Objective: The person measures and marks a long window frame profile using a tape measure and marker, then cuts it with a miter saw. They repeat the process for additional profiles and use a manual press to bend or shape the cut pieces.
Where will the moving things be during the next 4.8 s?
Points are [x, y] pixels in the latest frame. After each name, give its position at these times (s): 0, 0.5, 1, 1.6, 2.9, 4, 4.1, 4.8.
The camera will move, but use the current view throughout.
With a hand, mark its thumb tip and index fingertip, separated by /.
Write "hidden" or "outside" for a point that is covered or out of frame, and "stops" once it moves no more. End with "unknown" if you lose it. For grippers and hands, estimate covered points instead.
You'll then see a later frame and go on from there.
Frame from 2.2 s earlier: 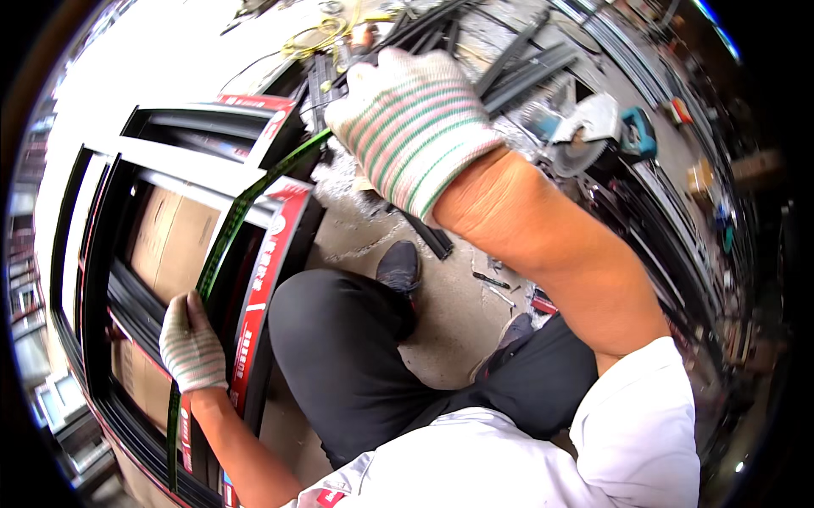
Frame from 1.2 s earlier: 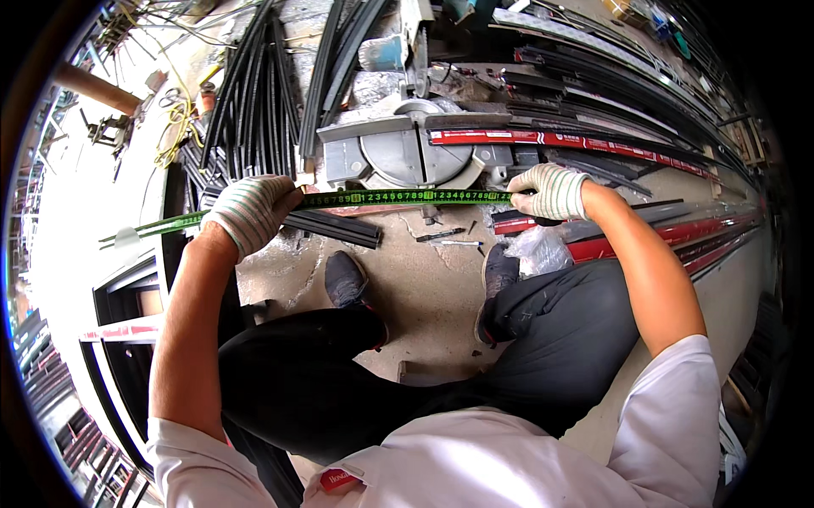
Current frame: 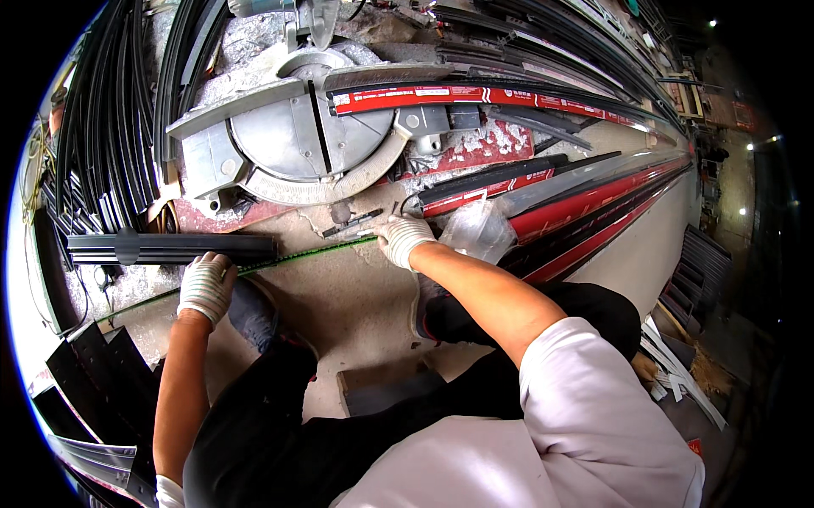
tape measure with green blade: [371, 237] [396, 243] stops
long profile with red label film: [509, 97] [509, 97] [496, 96] [492, 92] [427, 182] stops
short black profile: [172, 249] [158, 250] [153, 252] [139, 257] [128, 298] [139, 296] [140, 295] [144, 292]
left hand: [231, 270]/[228, 267] [232, 265]/[230, 261] [236, 258]/[233, 254] [235, 250]/[233, 247] [267, 220]/[286, 236] [268, 219]/[287, 239] [268, 219]/[288, 233] [269, 220]/[290, 229]
right hand: [381, 240]/[380, 233] [385, 206]/[394, 205] [467, 83]/[464, 96] [466, 75]/[465, 90] [429, 151]/[419, 171] stops

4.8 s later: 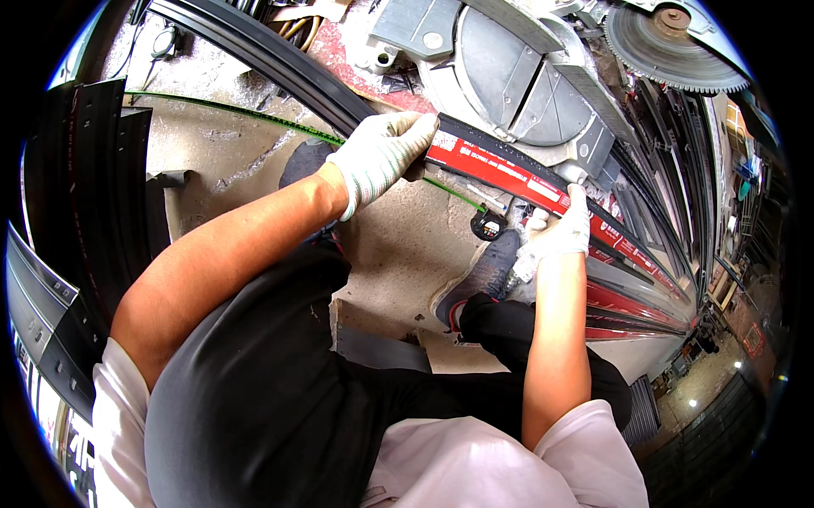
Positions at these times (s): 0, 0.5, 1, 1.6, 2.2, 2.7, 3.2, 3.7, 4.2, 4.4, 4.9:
tape measure with green blade: [488, 225] [488, 225] [488, 225] [488, 225] [488, 225] [488, 225] [488, 225] [488, 225] [476, 225] [475, 229] [522, 233]
long profile with red label film: [591, 218] [593, 221] [592, 222] [592, 222] [597, 173] [509, 79] [497, 72] [516, 92] [496, 85] [480, 73] [445, 50]
short black profile: [286, 65] [287, 64] [288, 66] [284, 66] [323, 81] stops
left hand: [438, 122]/[443, 145] [437, 122]/[443, 146] [437, 122]/[442, 146] [444, 124]/[442, 148] [436, 57]/[426, 68] outside/[222, 1] outside/[355, 16] outside/[300, 11] [302, 3]/[303, 19] [301, 2]/[305, 18] [408, 65]/[384, 66]
right hand: [577, 180]/[556, 189] [577, 180]/[558, 189] [575, 181]/[556, 189] [576, 179]/[558, 187] [584, 144]/[567, 146] [602, 148]/[586, 144] [561, 105]/[553, 111] [509, 172]/[510, 171] [465, 236]/[489, 206] [467, 238]/[487, 204] [517, 240]/[519, 211]

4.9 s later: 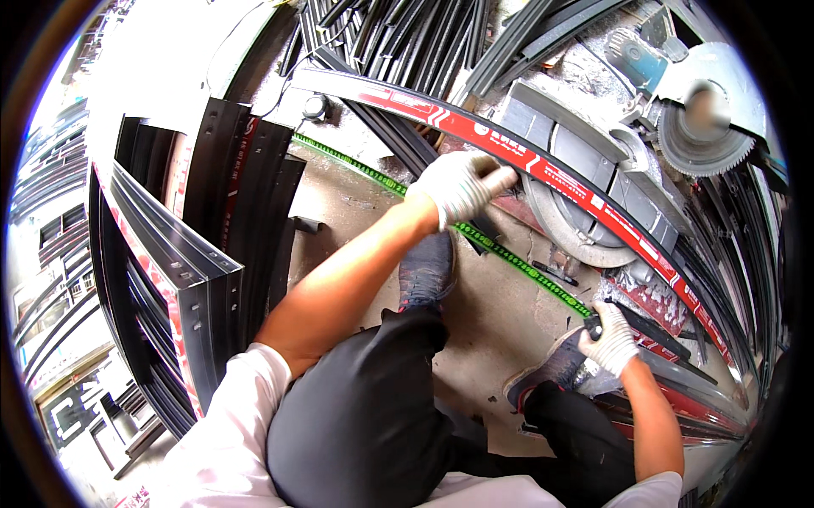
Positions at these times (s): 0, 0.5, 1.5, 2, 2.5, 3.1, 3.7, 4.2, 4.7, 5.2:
tape measure with green blade: [594, 326] [654, 301] [684, 285] [683, 280] [680, 275] [678, 273] stops
long profile with red label film: [541, 165] [554, 175] [550, 170] [578, 185] [603, 212] stops
left hand: [514, 177]/[496, 175] [520, 201]/[529, 175] [514, 169]/[517, 139] [508, 167]/[516, 138] [480, 153]/[498, 126] [478, 154]/[496, 126] [469, 150]/[490, 123] [505, 165]/[527, 137] [594, 261]/[625, 226] [599, 262]/[626, 224]
right hand: [590, 333]/[594, 307] [650, 307]/[652, 280] [680, 289]/[679, 273] [678, 286]/[678, 271] [667, 272]/[668, 268] [662, 266]/[669, 264] stops

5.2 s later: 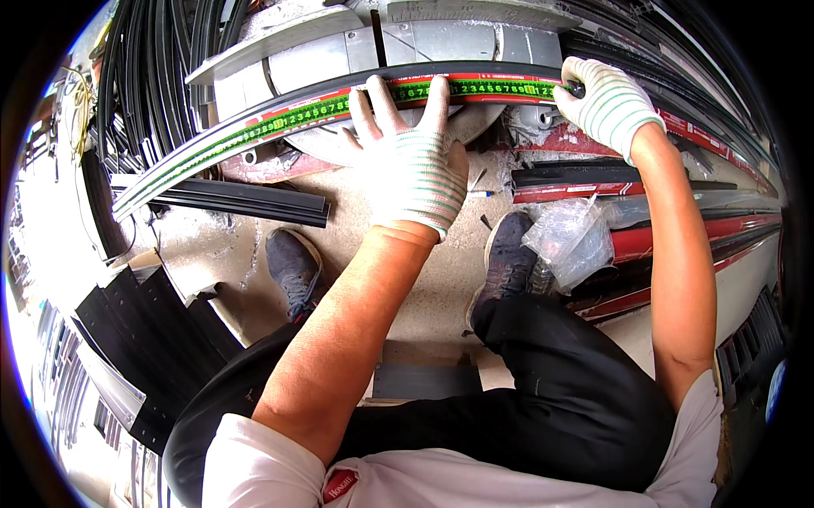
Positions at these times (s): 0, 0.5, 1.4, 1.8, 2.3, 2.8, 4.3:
tape measure with green blade: [572, 89] [576, 91] [494, 165] [479, 175] [475, 176] [475, 173] [474, 156]
white marker with blue end: [480, 193] [480, 193] [468, 191] [463, 190] [485, 228] [510, 181] [520, 42]
left hand: [449, 148]/[443, 79] [446, 149]/[444, 81] [441, 146]/[442, 78] [440, 146]/[444, 80] [433, 144]/[442, 82] [439, 142]/[445, 81] [444, 148]/[444, 78]
right hand: [560, 88]/[570, 78] [561, 93]/[572, 79] [481, 215]/[483, 200] [474, 203]/[469, 190] [496, 239]/[492, 229] [539, 209]/[544, 196] [473, 59]/[468, 49]

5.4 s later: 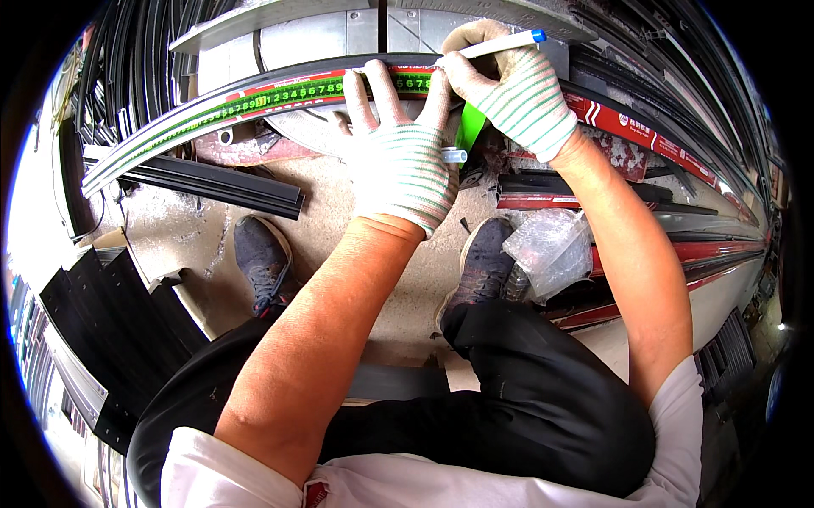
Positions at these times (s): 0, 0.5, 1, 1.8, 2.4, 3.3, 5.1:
tape measure with green blade: hidden [467, 154] [468, 156] [469, 157] [469, 158] [471, 159] [468, 124]
white marker with blue end: [496, 44] [492, 46] [492, 47] [492, 47] [492, 48] [491, 47] [497, 143]
right hand: [449, 62]/[449, 52] [446, 64]/[447, 54] [445, 64]/[444, 55] [444, 65]/[445, 54] [445, 64]/[446, 54] [445, 61]/[445, 54] [459, 146]/[465, 145]

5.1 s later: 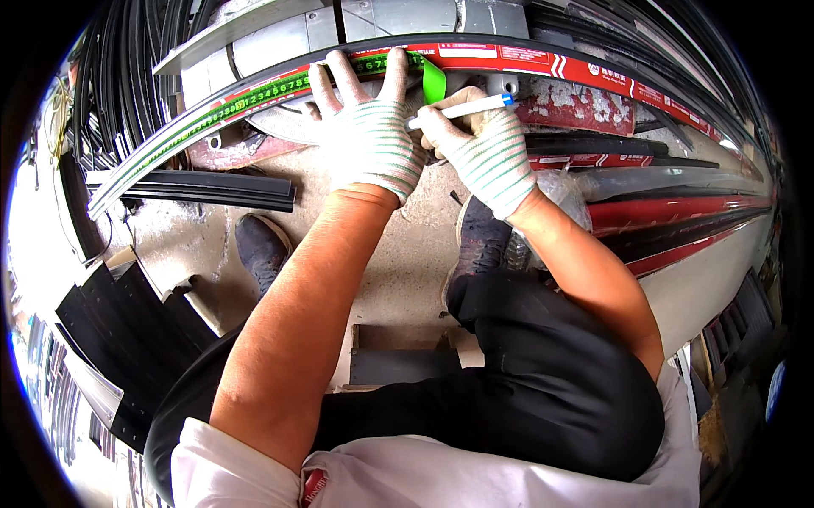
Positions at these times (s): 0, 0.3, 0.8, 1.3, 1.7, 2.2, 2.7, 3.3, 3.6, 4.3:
tape measure with green blade: [434, 95] [441, 142] [441, 137] [439, 133] [438, 178] [465, 220] [502, 255] [477, 243] [474, 226] [486, 197]
white marker with blue end: [466, 108] [503, 115] [448, 170] [450, 171] stops
left hand: [405, 124]/[403, 51] [405, 116]/[404, 50] [401, 120]/[402, 51] [395, 124]/[401, 53] [396, 118]/[399, 52] [370, 124]/[363, 68] [379, 178]/[375, 177] [369, 205]/[351, 204] [365, 200]/[344, 201] [360, 177]/[345, 184]
right hand: [426, 115]/[433, 114] [488, 108]/[484, 118] [449, 178]/[458, 179] [424, 144]/[449, 115] [426, 150]/[432, 142] [439, 186]/[439, 190] [472, 238]/[458, 225] [460, 230]/[462, 214] [456, 247]/[470, 205] [476, 201]/[484, 171]

